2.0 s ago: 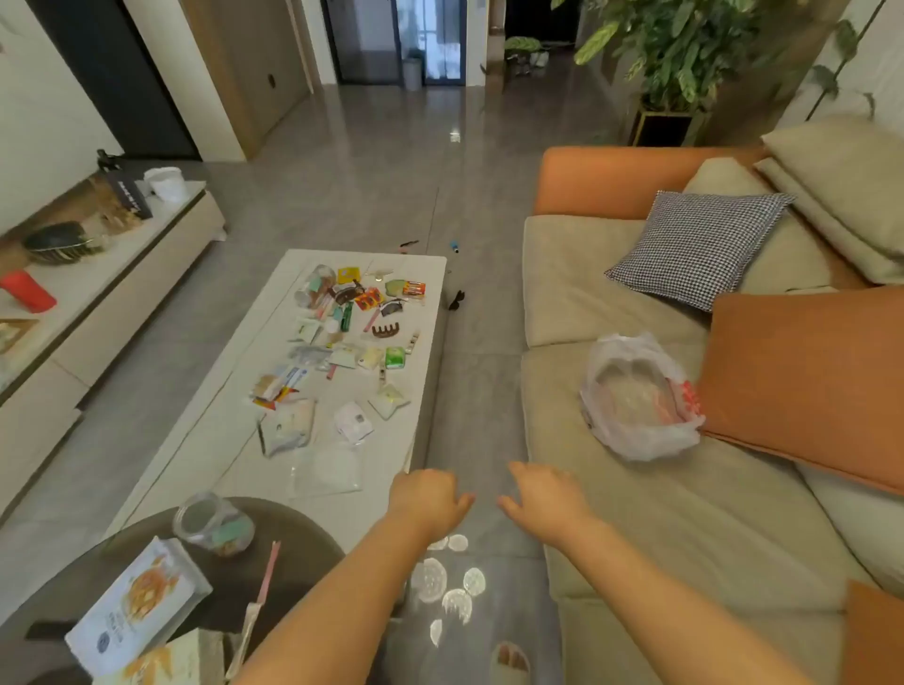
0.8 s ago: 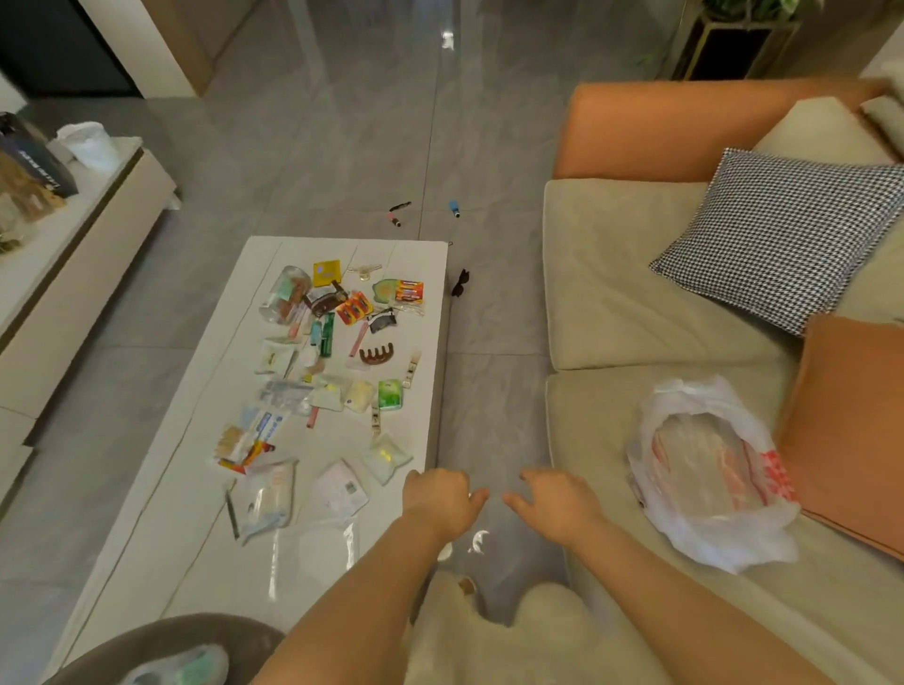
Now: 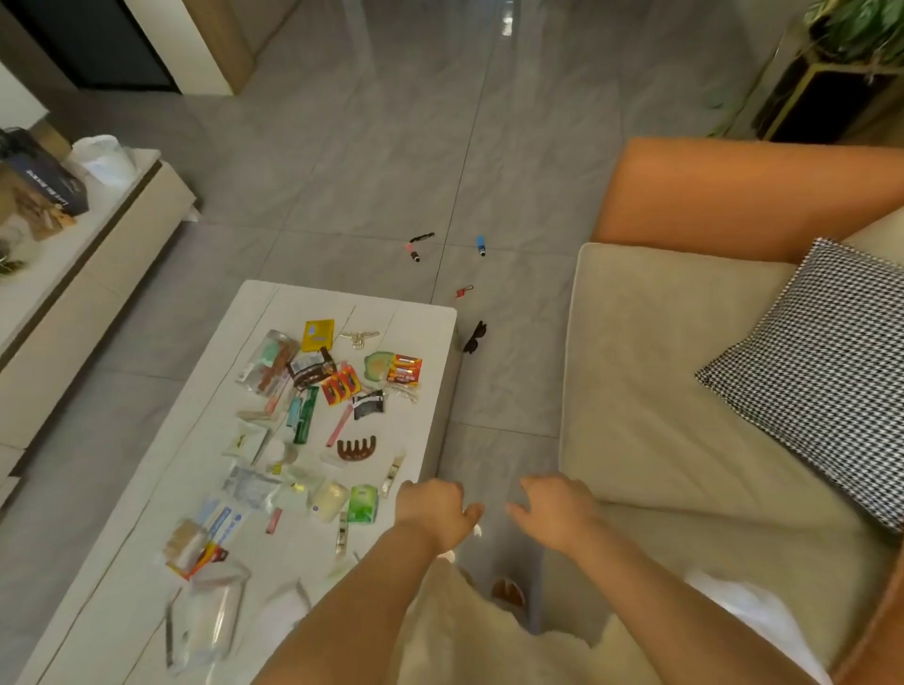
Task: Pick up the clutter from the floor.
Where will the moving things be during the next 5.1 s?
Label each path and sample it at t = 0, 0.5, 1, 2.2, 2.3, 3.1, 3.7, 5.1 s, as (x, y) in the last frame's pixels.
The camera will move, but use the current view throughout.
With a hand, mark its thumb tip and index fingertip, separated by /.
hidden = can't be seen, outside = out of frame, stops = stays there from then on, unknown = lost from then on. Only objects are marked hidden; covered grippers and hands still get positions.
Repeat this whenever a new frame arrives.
left hand: (479, 500)/(449, 507) (472, 347)/(450, 358) (486, 256)/(466, 268) (473, 122)/(458, 139) (467, 116)/(453, 134) (451, 103)/(444, 125) (421, 122)/(423, 143) (470, 231)/(464, 239)
right hand: (508, 498)/(527, 490) (502, 349)/(519, 347) (509, 262)/(524, 268) (496, 117)/(500, 121) (492, 112)/(497, 116) (458, 89)/(453, 93) (425, 103)/(421, 110) (425, 225)/(420, 231)

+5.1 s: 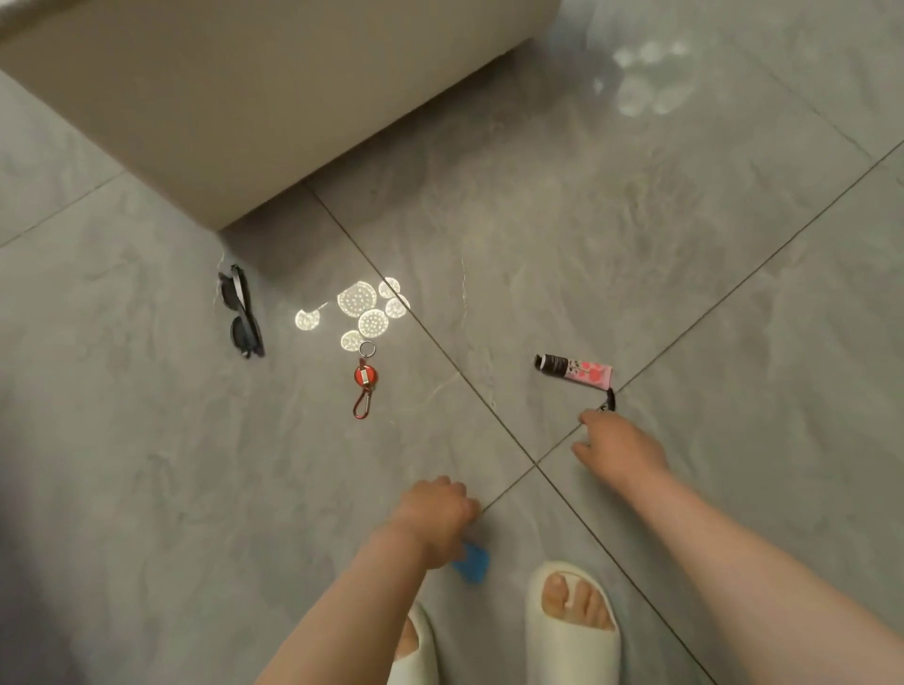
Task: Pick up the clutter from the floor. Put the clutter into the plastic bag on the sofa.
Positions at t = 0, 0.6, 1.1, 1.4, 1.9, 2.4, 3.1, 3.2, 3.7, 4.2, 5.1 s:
blue tube: (468, 559) (469, 533) (444, 422) (420, 403) (372, 377) (367, 360) (284, 324) (264, 314) (255, 303) (303, 344) hidden
pink and dark brown tube: (573, 370) (573, 370) (573, 370) (531, 383) (527, 381) (484, 371) (384, 353) (370, 354) (359, 335) (377, 341) hidden
black pen: (610, 403) (574, 468) (587, 385) (523, 376) (517, 377) (468, 362) (359, 347) (347, 346) (332, 322) (343, 319) hidden
black sunglasses: (242, 311) (242, 311) (242, 311) (242, 311) (242, 311) (242, 311) (242, 311) (239, 311) (247, 303) (318, 343) hidden
left hand: (461, 543)/(462, 509) (442, 532)/(453, 515) (434, 430)/(425, 413) (417, 410)/(402, 400) (379, 394)/(356, 385) (374, 383)/(351, 370) (300, 342)/(280, 341) (272, 335)/(256, 331) (259, 332)/(247, 323) (317, 370)/(308, 369) unknown
right hand: (580, 437)/(581, 421) (595, 432)/(604, 404) (590, 383)/(607, 376) (545, 370)/(545, 354) (551, 380)/(545, 360) (487, 376)/(501, 359) (396, 363)/(403, 351) (386, 365)/(393, 353) (373, 347)/(379, 333) (399, 360)/(406, 343) unknown

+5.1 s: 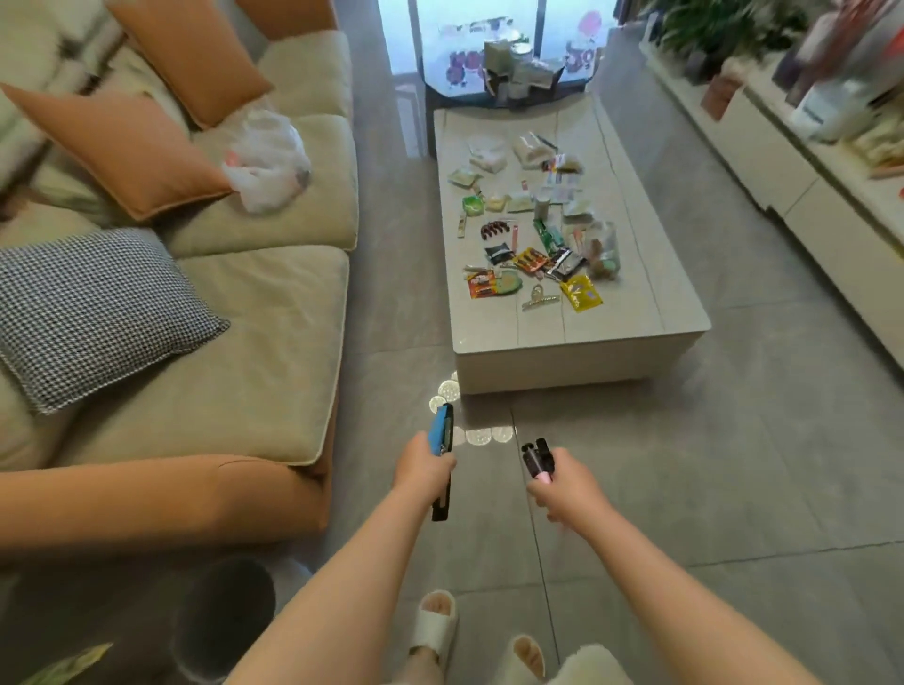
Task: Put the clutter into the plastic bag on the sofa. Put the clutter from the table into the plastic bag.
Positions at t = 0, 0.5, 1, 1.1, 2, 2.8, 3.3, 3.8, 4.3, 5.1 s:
blue tube: (438, 431) (351, 389) (296, 289) (297, 262) (260, 143) (245, 93) (215, 95) (225, 136) (242, 154) (248, 166)
pink and dark brown tube: (535, 465) (462, 402) (395, 306) (393, 281) (335, 153) (306, 91) (261, 99) (253, 140) (266, 166) (262, 163)
black pen: (547, 456) (479, 396) (406, 296) (404, 270) (342, 142) (311, 81) (266, 90) (258, 133) (257, 159) (257, 164)
black sunglasses: (445, 460) (361, 421) (300, 312) (301, 283) (266, 152) (256, 97) (228, 97) (233, 138) (232, 156) (240, 167)
left hand: (449, 454)/(441, 448) (365, 413)/(363, 402) (304, 307)/(301, 300) (304, 281)/(301, 276) (265, 147)/(264, 153) (254, 87)/(251, 95) (225, 85)/(224, 95) (229, 125)/(224, 134) (237, 146)/(233, 152) (271, 112)/(276, 118)
right hand: (538, 480)/(543, 473) (448, 404)/(455, 399) (368, 302)/(383, 298) (370, 275)/(382, 273) (315, 135)/(322, 138) (289, 66)/(291, 69) (240, 72)/(245, 79) (234, 117)/(240, 117) (248, 139)/(256, 143) (288, 110)/(294, 116)

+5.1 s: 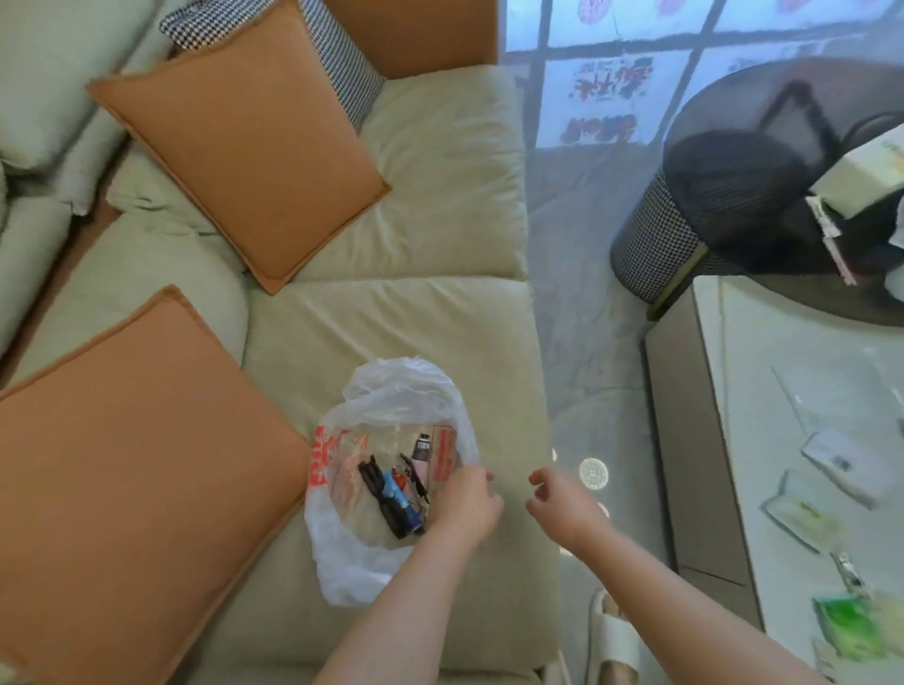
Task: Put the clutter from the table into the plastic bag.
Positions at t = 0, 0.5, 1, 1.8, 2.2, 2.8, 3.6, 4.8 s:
red battery blister card: outside outside outside outside outside outside outside (580, 576)
beige stick sachets: outside outside outside outside outside outside outside (468, 545)
left hand: (492, 489)/(490, 468) (721, 626)/(694, 587) outside outside outside outside outside (477, 550)/(468, 541)
right hand: (534, 494)/(532, 475) (780, 659)/(771, 631) outside outside outside outside outside (590, 576)/(587, 538)

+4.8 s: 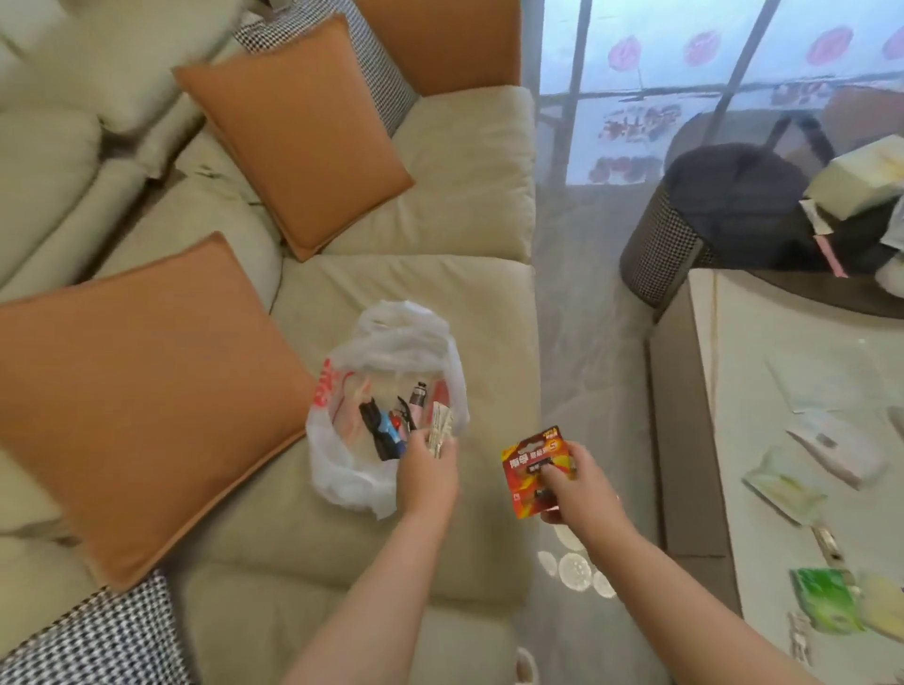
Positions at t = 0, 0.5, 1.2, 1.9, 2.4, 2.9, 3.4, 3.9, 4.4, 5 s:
red battery blister card: (538, 470) (421, 399) (417, 406) stops
beige stick sachets: (439, 428) (373, 404) (356, 420) stops
small black snack packet: outside outside outside outside outside outside outside outside (762, 649) (390, 454)
gold metal hair claw: outside outside outside outside outside outside outside outside outside (465, 487)
left hand: (447, 437)/(442, 434) (356, 408)/(351, 384) (462, 428)/(459, 409) outside outside outside outside outside (780, 684)/(762, 671) (389, 462)/(375, 447)
right hand: (546, 467)/(549, 442) (422, 395)/(428, 378) (512, 466)/(519, 447) outside outside outside outside outside outside (461, 480)/(461, 448)

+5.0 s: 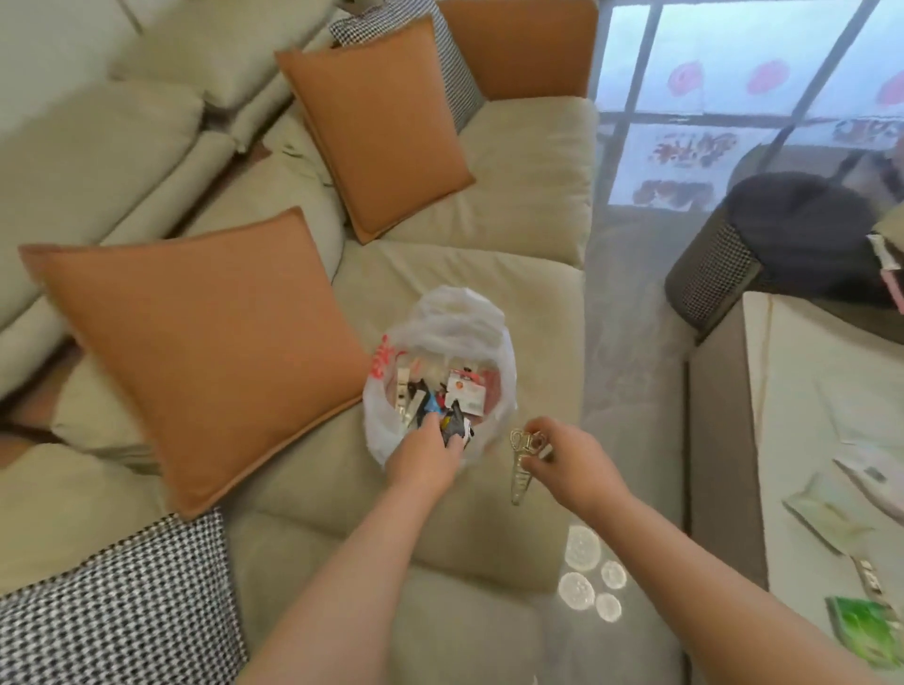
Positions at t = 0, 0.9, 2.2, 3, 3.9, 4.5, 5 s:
small black snack packet: (452, 422) (459, 405) hidden hidden hidden hidden hidden
gold metal hair claw: (525, 459) (485, 381) hidden hidden hidden hidden hidden
left hand: (454, 428)/(438, 414) (467, 414)/(458, 426) outside outside outside outside outside
right hand: (524, 451)/(524, 423) (524, 431)/(525, 416) outside outside outside outside outside

